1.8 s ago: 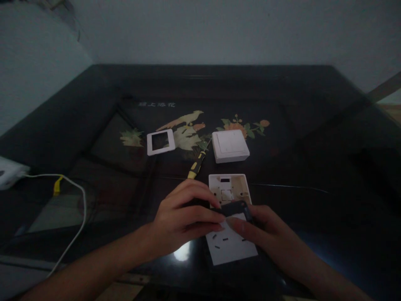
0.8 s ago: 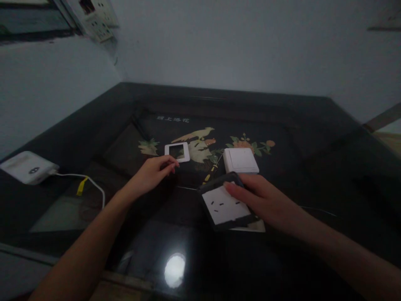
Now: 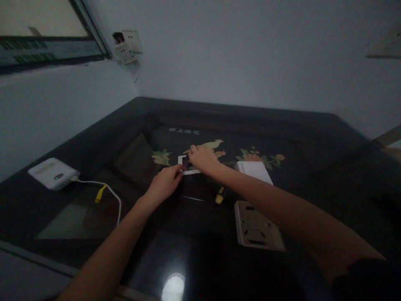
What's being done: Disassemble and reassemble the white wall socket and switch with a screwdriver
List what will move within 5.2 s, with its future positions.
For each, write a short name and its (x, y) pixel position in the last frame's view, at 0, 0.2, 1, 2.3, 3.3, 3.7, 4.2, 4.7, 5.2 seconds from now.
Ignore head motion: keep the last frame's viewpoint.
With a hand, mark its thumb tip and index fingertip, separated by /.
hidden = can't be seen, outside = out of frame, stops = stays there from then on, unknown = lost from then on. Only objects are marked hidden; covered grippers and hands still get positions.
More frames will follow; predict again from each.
white socket module with dark frame: (192, 154) (192, 154) (202, 155) stops
open white mounting box: (257, 227) (257, 227) (257, 227) (185, 221) (166, 194) stops
yellow and black screwdriver: (221, 191) (221, 191) (221, 191) (221, 191) (225, 182) (360, 200) (310, 226) (283, 252) (292, 242)
white wall switch box: (254, 171) (254, 171) (254, 171) (254, 171) (254, 171) (256, 175) (254, 185) (255, 208) (257, 208)
left hand: (181, 174)/(187, 171) (181, 174)/(187, 171) (195, 182)/(199, 179) (191, 170)/(195, 166) (204, 182)/(207, 178) (241, 193)/(242, 161) (249, 196)/(239, 164) (254, 212)/(236, 186) (260, 213)/(237, 189)
right hand: (189, 164)/(188, 155) (189, 165)/(188, 156) (194, 183)/(193, 175) (195, 245)/(186, 215) (224, 198)/(217, 198) (367, 212)/(394, 205) (326, 213)/(302, 212) (295, 269)/(265, 237) (287, 240)/(269, 231)

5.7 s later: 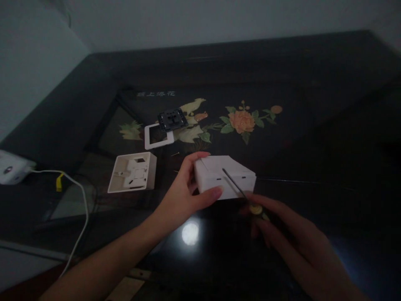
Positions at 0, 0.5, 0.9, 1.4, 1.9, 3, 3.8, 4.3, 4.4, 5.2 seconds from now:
yellow and black screwdriver: (258, 212) (258, 220) (258, 220) (255, 236) (244, 237) (258, 242) (250, 237) (247, 234) (246, 234) (273, 226)
white wall switch box: (224, 177) (215, 169) (212, 168) (220, 175) (224, 176) (225, 176) (227, 178) (229, 177) (229, 178) (234, 183)
left hand: (224, 191)/(207, 158) (219, 187)/(200, 149) (217, 188)/(201, 148) (221, 195)/(211, 160) (229, 197)/(202, 143) (229, 199)/(209, 154) (234, 199)/(209, 158) (234, 199)/(211, 159) (234, 198)/(211, 159) (236, 199)/(211, 155)
right hand: (259, 217)/(242, 198) (260, 224)/(240, 203) (264, 231)/(241, 204) (255, 248)/(244, 214) (244, 246)/(233, 218) (260, 255)/(253, 220) (248, 242)/(244, 215) (245, 239)/(243, 210) (243, 238)/(242, 209) (264, 230)/(266, 199)

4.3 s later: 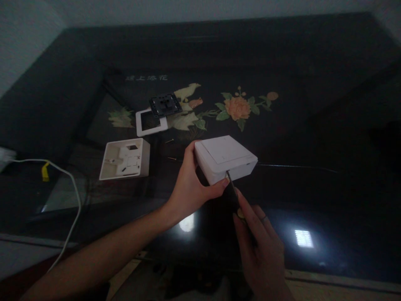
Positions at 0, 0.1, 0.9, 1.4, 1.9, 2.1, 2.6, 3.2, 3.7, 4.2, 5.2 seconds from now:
yellow and black screwdriver: (241, 212) (239, 212) (264, 204) (242, 175) (241, 181) stops
white wall switch box: (224, 160) (223, 160) (227, 164) (210, 176) (209, 185) (211, 186) (208, 182) (213, 176) (217, 173) (220, 178) (219, 180)
left hand: (229, 181)/(206, 144) (229, 180)/(205, 144) (230, 181)/(206, 141) (208, 179)/(206, 137) (222, 181)/(216, 148) (225, 183)/(216, 151) (221, 180)/(214, 148) (227, 187)/(215, 148) (226, 198)/(220, 155) (230, 207)/(227, 165) (235, 213)/(226, 173)
right hand: (238, 218)/(237, 190) (237, 217)/(236, 189) (256, 208)/(259, 180) (245, 181)/(238, 161) (229, 193)/(229, 156) (219, 188)/(213, 161) (224, 177)/(213, 157) (229, 181)/(217, 151) (235, 192)/(219, 164) (242, 206)/(226, 168) (234, 207)/(218, 170)

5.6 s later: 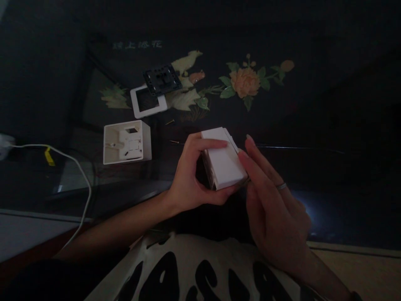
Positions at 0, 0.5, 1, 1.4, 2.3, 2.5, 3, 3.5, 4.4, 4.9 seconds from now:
yellow and black screwdriver: (248, 165) (248, 165) (261, 178) (271, 155) (251, 182) (251, 184) (259, 184) (277, 179) (250, 196) (248, 193)
white wall switch box: (222, 159) (214, 157) (220, 144) (216, 137) (212, 138) (215, 141) (222, 149) (227, 152) (222, 146) (222, 144)
left hand: (239, 191)/(224, 147) (213, 170)/(203, 125) (218, 160)/(215, 125) (218, 157)/(206, 121) (214, 145)/(182, 104) (212, 141)/(198, 117) (219, 146)/(201, 122) (224, 154)/(211, 132) (224, 155)/(204, 127) (229, 166)/(205, 129)
right hand: (247, 187)/(237, 149) (219, 191)/(229, 144) (255, 151)/(258, 137) (269, 165)/(262, 149) (251, 191)/(248, 169) (252, 191)/(245, 168) (257, 190)/(254, 169) (275, 189)/(273, 174) (246, 201)/(239, 181) (247, 196)/(243, 172)

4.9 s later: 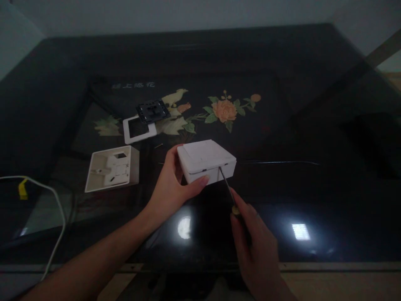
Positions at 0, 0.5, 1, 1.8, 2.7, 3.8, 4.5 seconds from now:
yellow and black screwdriver: (236, 210) (237, 199) (232, 192) (235, 214) (232, 211) (225, 202) (223, 201)
white wall switch box: (206, 162) (201, 167) (202, 169) (190, 155) (188, 154) (193, 150) (191, 152)
left hand: (214, 183)/(191, 149) (206, 177)/(178, 133) (216, 195)/(183, 132) (210, 176)/(165, 126) (210, 170)/(182, 140) (212, 167)/(178, 140) (206, 169)/(179, 134)
right hand: (236, 214)/(229, 188) (231, 205)/(234, 176) (226, 193)/(224, 170) (233, 223)/(223, 203) (232, 218)/(222, 199) (222, 205)/(212, 187) (222, 206)/(214, 184)

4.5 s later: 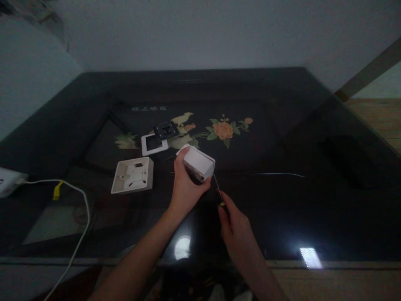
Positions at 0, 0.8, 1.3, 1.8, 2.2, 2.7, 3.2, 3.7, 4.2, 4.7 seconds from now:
yellow and black screwdriver: (222, 204) (221, 203) (218, 200) (215, 197) (218, 194) (234, 197) (239, 182) (237, 176) (227, 177) (234, 199)
white wall switch box: (197, 163) (194, 163) (193, 164) (191, 165) (196, 164) (197, 164) (216, 176) (215, 174) (205, 169) (194, 163)
left hand: (209, 177)/(189, 149) (207, 169)/(196, 147) (205, 170)/(192, 146) (201, 170)/(187, 148) (202, 170)/(186, 148) (195, 167)/(177, 143) (211, 181)/(201, 152) (210, 179)/(195, 154) (213, 178)/(185, 153) (202, 166)/(183, 154)
right hand: (222, 207)/(214, 190) (220, 206)/(214, 189) (214, 201)/(209, 187) (210, 197)/(207, 182) (213, 192)/(207, 181) (227, 198)/(226, 179) (223, 189)/(231, 167) (223, 184)/(229, 164) (214, 180)/(219, 166) (232, 203)/(224, 186)

